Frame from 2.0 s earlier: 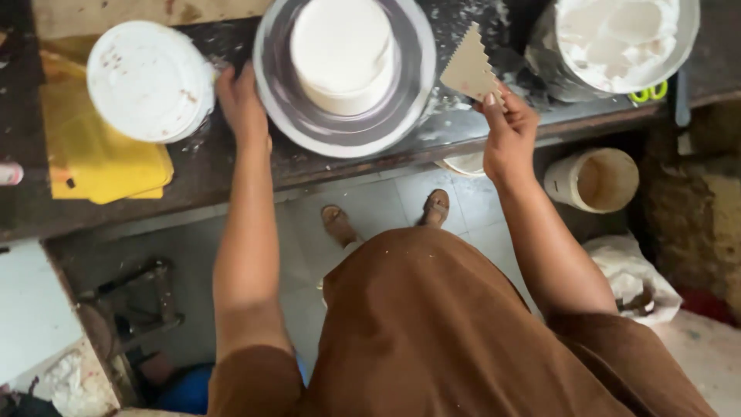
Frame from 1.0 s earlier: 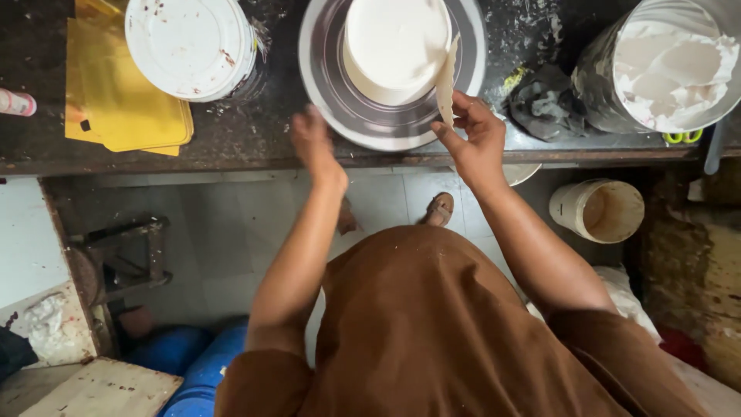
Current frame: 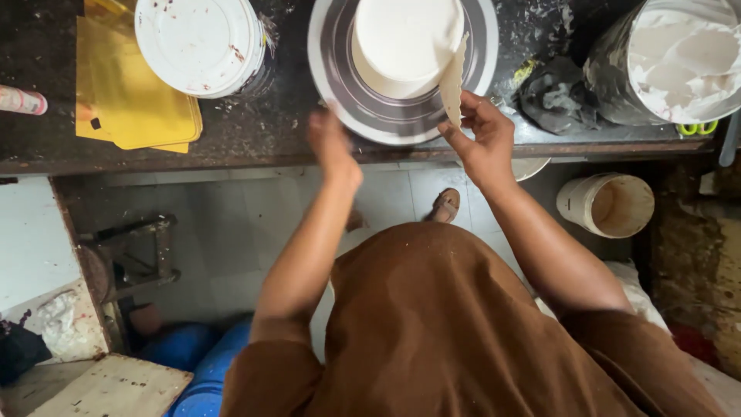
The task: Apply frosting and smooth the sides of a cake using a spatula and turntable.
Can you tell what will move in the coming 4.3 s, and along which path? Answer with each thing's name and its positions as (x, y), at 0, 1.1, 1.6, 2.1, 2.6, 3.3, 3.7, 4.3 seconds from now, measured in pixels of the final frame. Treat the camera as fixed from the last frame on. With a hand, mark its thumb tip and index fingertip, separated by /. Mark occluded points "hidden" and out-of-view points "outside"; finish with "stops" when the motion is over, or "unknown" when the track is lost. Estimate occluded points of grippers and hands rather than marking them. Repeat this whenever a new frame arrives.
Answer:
white triangular icing comb: (454, 83) (446, 88) (446, 86) (539, 122) (546, 123) (343, 146) (288, 105) (288, 105)
long black-handled icing spatula: (731, 137) (731, 137) (731, 137) (731, 137) (731, 137) (731, 137) (731, 137) outside
left hand: (362, 122)/(360, 125) (349, 123)/(360, 123) (401, 164)/(410, 166) (376, 144)/(396, 146) (383, 146)/(395, 143) (334, 156)/(331, 144) (360, 173)/(365, 164) (556, 184)/(558, 177)
right hand: (442, 129)/(452, 95) (430, 134)/(445, 98) (435, 137)/(449, 101) (561, 156)/(557, 144) (554, 159)/(561, 141) (373, 157)/(365, 147) (446, 191)/(440, 184) (727, 116)/outside

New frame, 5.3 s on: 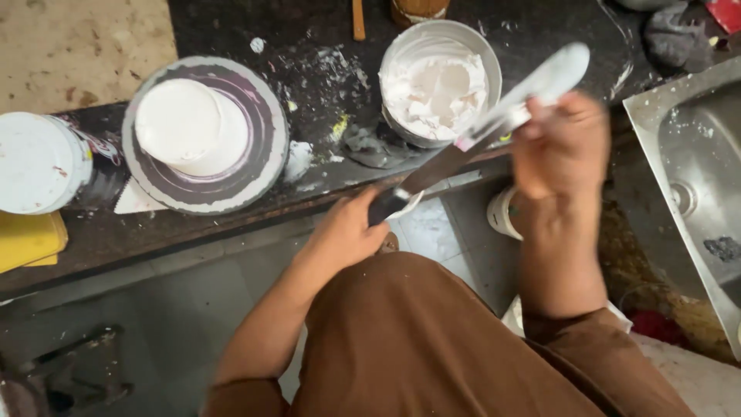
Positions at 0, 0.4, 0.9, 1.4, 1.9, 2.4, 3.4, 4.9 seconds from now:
long black-handled icing spatula: (475, 139) (410, 100) (462, 159) (430, 108) (446, 105) (413, 109) (273, 115) (313, 238)
left hand: (382, 220)/(386, 188) (370, 197)/(361, 185) (381, 231)/(369, 215) (384, 199)/(368, 183) (399, 183)/(382, 175) (393, 194)/(395, 200) (287, 228)/(283, 212) (268, 256)/(259, 247)
right hand: (539, 105)/(544, 110) (433, 147)/(432, 128) (554, 95)/(554, 111) (458, 114)/(460, 95) (423, 161)/(430, 107) (423, 160)/(416, 153) (293, 151)/(297, 112) (381, 153)/(379, 149)

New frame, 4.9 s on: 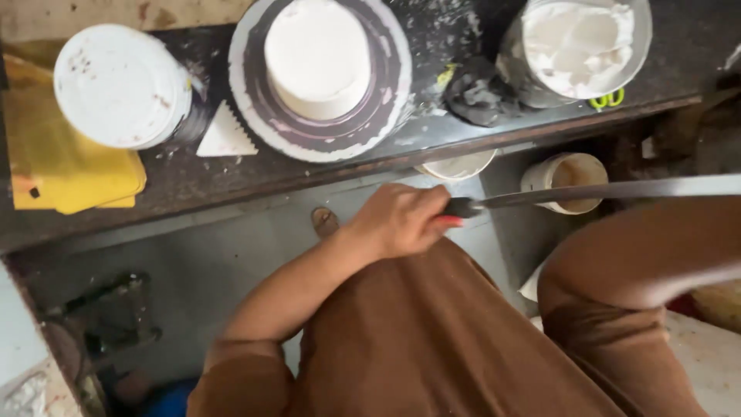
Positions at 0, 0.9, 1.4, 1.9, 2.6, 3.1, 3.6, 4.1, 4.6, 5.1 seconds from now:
white frosted cake: (317, 57) (318, 54) (320, 65) (313, 65) (313, 65) (317, 62) (310, 64) (302, 62) (302, 62) (311, 67)
long black-handled icing spatula: (579, 192) (428, 44) (380, 58) (369, 86) (457, 80) (429, 33) (378, 48) (345, 89) (472, 112) (434, 38)
left hand: (451, 210)/(433, 199) (291, 150)/(288, 147) (285, 147)/(284, 138) (347, 170)/(330, 154) (420, 153)/(415, 174) (293, 152)/(297, 150) (294, 150)/(294, 146) (341, 173)/(345, 168) (408, 178)/(401, 184) (351, 156)/(340, 141)
right hand: (542, 104)/(537, 100) (446, 100)/(449, 76) (404, 100)/(408, 90) (372, 110)/(357, 98) (463, 134)/(468, 82) (447, 85)/(449, 69) (406, 93)/(409, 80) (375, 128)/(359, 117) unknown

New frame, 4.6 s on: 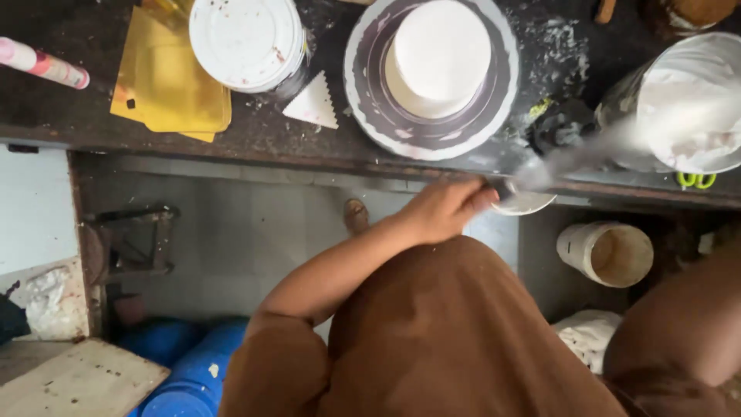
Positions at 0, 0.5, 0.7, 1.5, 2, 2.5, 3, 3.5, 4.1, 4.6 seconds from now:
white frosted cake: (439, 57) (443, 69) (439, 68) (439, 69) (438, 67) (438, 67) (442, 73) (434, 70) (441, 64) (441, 64)
long black-handled icing spatula: (579, 156) (560, 76) (555, 85) (453, 87) (579, 211) (544, 112) (563, 86) (492, 79) (466, 104) (578, 131)
left hand: (492, 198)/(477, 203) (435, 162)/(429, 144) (391, 148)/(389, 146) (391, 148)/(381, 138) (507, 230)/(493, 220) (490, 179)/(479, 184) (401, 145)/(404, 146) (378, 133)/(375, 129) (435, 190)/(447, 193) (486, 200)/(472, 198)

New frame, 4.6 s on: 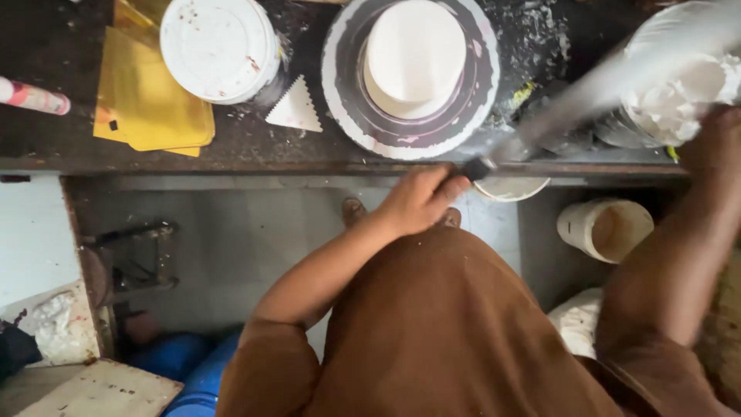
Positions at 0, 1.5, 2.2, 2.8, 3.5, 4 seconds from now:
long black-handled icing spatula: (556, 116) (447, 80) (540, 190) (510, 80) (409, 120) (382, 101)
left hand: (470, 194)/(457, 193) (385, 153)/(378, 148) (477, 211)/(462, 203) (443, 168)/(423, 143) (288, 15)/(268, 1) (289, 13)/outside

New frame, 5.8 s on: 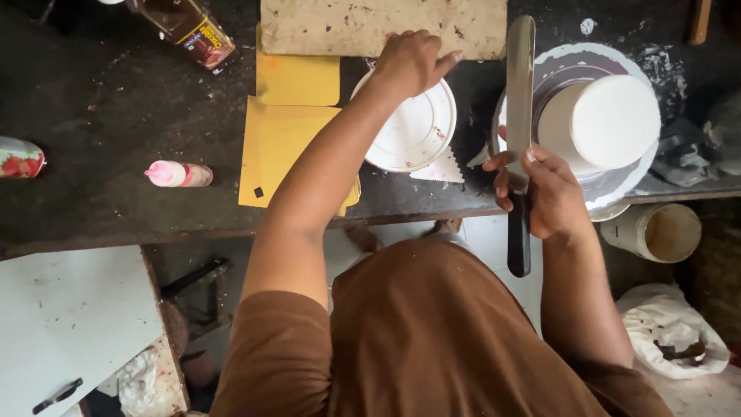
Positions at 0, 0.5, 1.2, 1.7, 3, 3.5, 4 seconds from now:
long black-handled icing spatula: (519, 139) (528, 135) (512, 130) (487, 140) outside (685, 225) outside
white round bucket lid: (404, 119) (399, 118) (263, 117) (228, 132) stops
dark grey wiping cloth: (683, 154) (683, 154) (683, 154) (683, 154) (738, 185) outside outside
left hand: (458, 57)/(432, 52) (454, 55)/(429, 51) (244, 110)/(232, 123) (369, 163)/(336, 133) (739, 218)/(721, 214) (669, 286)/(657, 262) (637, 217)/(595, 192)
right hand: (528, 149)/(501, 130) (538, 145)/(510, 129) (521, 140)/(492, 123) (506, 169)/(481, 162) outside outside outside

